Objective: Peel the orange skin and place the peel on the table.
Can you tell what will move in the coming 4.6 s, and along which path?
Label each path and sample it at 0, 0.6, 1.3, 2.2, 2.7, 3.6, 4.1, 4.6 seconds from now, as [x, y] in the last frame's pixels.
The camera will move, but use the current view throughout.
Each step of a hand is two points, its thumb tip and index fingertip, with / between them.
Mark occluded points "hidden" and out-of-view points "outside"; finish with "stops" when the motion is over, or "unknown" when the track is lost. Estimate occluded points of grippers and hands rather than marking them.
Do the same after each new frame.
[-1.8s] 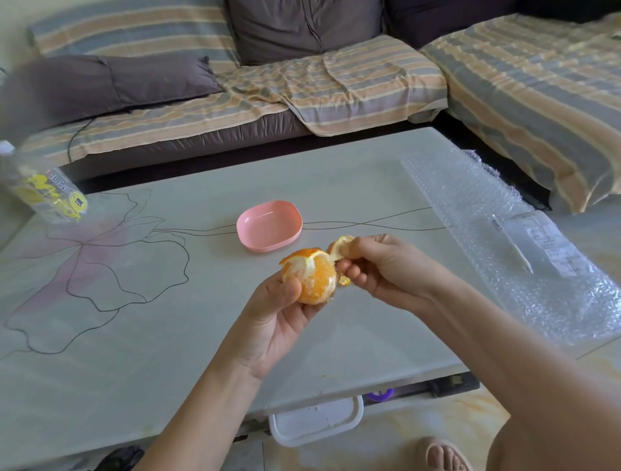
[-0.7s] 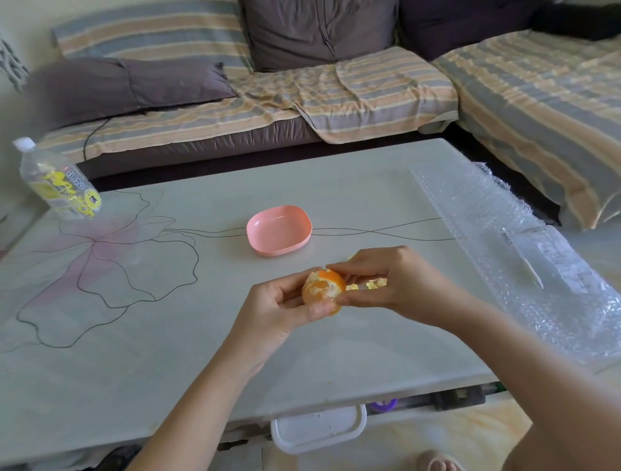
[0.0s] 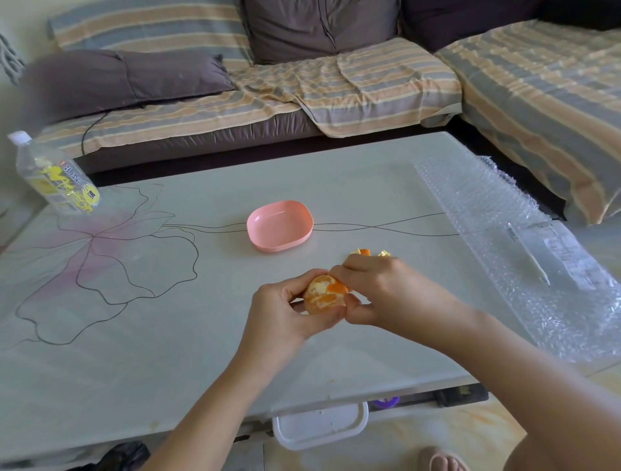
orange: [325, 294] [328, 298] [322, 293] [320, 295] [312, 293] [318, 286] [317, 282] [324, 283]
left hand: [345, 312]/[347, 278] [350, 322]/[355, 284] [349, 316]/[345, 274] [344, 313]/[339, 280] [338, 313]/[338, 284] [343, 305]/[339, 271] [341, 304]/[326, 251] [343, 309]/[335, 257]
right hand: [351, 301]/[342, 291] [348, 310]/[339, 296] [340, 296]/[347, 293] [333, 295]/[328, 290] [332, 291]/[335, 289] [344, 276]/[334, 278] [338, 276]/[324, 270] [352, 268]/[340, 273]

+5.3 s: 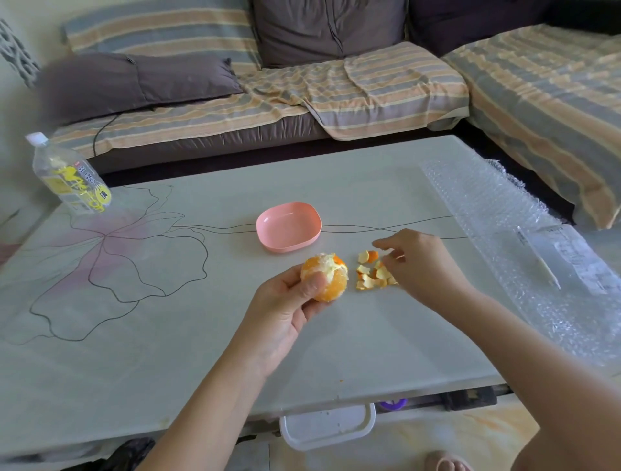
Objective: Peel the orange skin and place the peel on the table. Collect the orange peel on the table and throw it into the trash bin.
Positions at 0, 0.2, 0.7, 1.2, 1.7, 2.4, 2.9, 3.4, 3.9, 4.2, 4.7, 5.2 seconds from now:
orange: [325, 277] [324, 273] [330, 275] [328, 276] [321, 290] [318, 314] [314, 304] [313, 285] stops
pile of orange peel pieces: [376, 272] [376, 272] [376, 272] [376, 272] [376, 272] [376, 272] [376, 272] [376, 272] [376, 272] [414, 269] [411, 271] [392, 275]
left hand: [331, 282]/[334, 267] [325, 269]/[336, 263] [347, 300]/[341, 260] [352, 298]/[342, 260] [339, 316]/[339, 269] [341, 354]/[334, 292] [329, 346]/[329, 283] [320, 307]/[321, 265] [319, 296]/[313, 268] [321, 299]/[314, 265] [324, 303]/[310, 262] [326, 309]/[308, 277]
right hand: [387, 255]/[371, 243] [345, 269]/[340, 255] [352, 280]/[340, 272] [360, 272]/[357, 281] [355, 289]/[359, 299] [345, 309]/[347, 321] [343, 292]/[330, 294] [367, 258]/[352, 260] [398, 261]/[402, 244] [398, 272]/[420, 248] [378, 299]/[405, 248] [358, 271]/[379, 241]

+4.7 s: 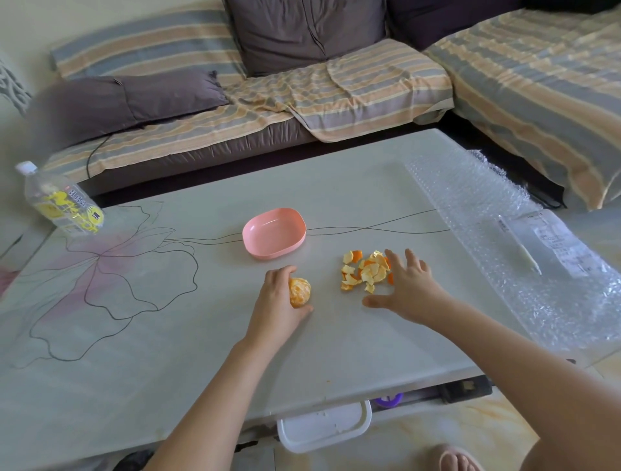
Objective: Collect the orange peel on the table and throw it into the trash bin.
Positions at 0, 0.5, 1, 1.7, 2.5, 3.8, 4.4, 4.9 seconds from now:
pile of orange peel pieces: [367, 271] [357, 273] [342, 319] [338, 443] [352, 458] [345, 450] [291, 457] outside
left hand: [310, 306]/[294, 267] [309, 312]/[290, 282] [358, 424]/[385, 439] [363, 406]/[378, 397] [359, 402]/[372, 403] [359, 411]/[372, 413] [303, 404]/[313, 410] outside
right hand: [361, 298]/[387, 246] [342, 271]/[362, 240] [336, 302]/[333, 290] [342, 404]/[322, 391] [372, 418]/[334, 414] [367, 371]/[343, 372] [349, 360]/[326, 360] [258, 329]/[232, 330]

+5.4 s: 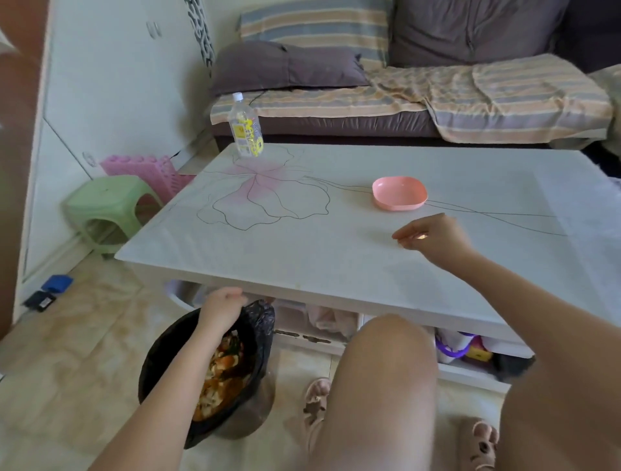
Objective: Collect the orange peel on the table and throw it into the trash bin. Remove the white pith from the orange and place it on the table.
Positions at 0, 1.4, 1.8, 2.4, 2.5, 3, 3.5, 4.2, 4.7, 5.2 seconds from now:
orange: hidden [397, 208] [401, 191] [417, 199] [417, 204] [417, 216] [419, 225] [426, 228] [422, 229] [425, 223]
pink plastic bowl: [400, 193] [402, 190] [408, 194] [421, 239] [422, 244] [424, 239] [434, 226] stops
left hand: [246, 297]/[243, 291] [402, 201]/[401, 207] [403, 178]/[405, 193] [420, 192]/[427, 200] [421, 200]/[428, 206] [420, 214]/[423, 216] [436, 245]/[425, 211] [442, 240]/[428, 205] [438, 241]/[421, 205] [450, 237]/[426, 210]
right hand: [407, 244]/[396, 238] [431, 205]/[423, 189] [434, 212]/[421, 213] [456, 254]/[450, 260] [456, 259]/[454, 266] [449, 261]/[436, 254] [438, 234]/[442, 223] [443, 235]/[445, 237] [436, 234]/[443, 236] [440, 228]/[451, 227]

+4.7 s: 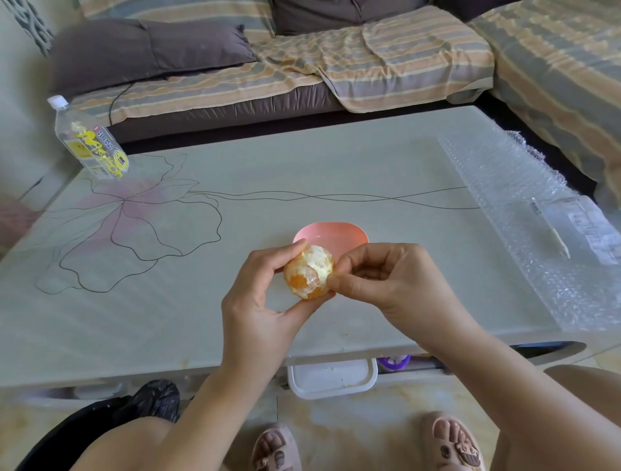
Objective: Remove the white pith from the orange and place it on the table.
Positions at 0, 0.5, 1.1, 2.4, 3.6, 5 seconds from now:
orange: [309, 272] [308, 268] [310, 267] [339, 270] [349, 262] [350, 261]
left hand: [333, 288]/[299, 241] [341, 292]/[305, 249] [344, 291]/[309, 254] [357, 275]/[342, 266] [349, 272]/[356, 249] [374, 285]/[356, 236]
right hand: [325, 282]/[334, 285] [327, 275]/[338, 276] [336, 261]/[338, 263] [396, 298]/[389, 294] [370, 267]/[366, 241] [377, 261]/[373, 261]

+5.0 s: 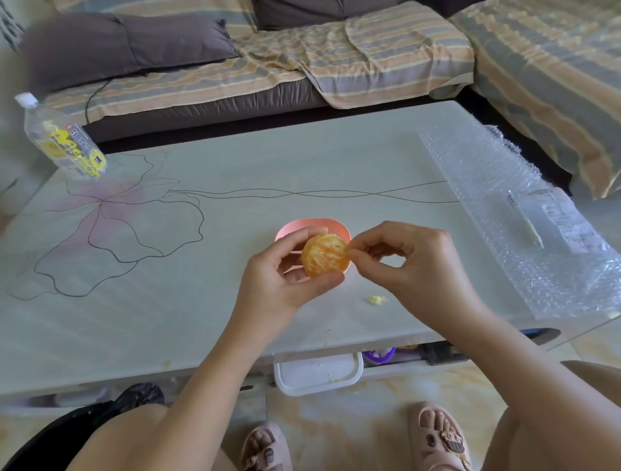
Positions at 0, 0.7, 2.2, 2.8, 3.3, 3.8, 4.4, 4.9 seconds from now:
orange: [326, 256] [326, 256] [358, 258] [368, 272] [333, 251] [338, 264] [340, 262] [339, 258]
left hand: [351, 280]/[332, 231] [351, 276]/[331, 233] [380, 282]/[374, 237] [380, 298]/[388, 248] [343, 263]/[335, 241] [340, 269]/[345, 258] [343, 278]/[345, 254] [343, 282]/[343, 239]
right hand: [353, 256]/[349, 256] [359, 255]/[351, 255] [383, 252]/[384, 253] [394, 251]/[394, 249] [381, 285]/[377, 290] [389, 268]/[392, 283] [402, 261]/[381, 271] [382, 251]/[370, 248]

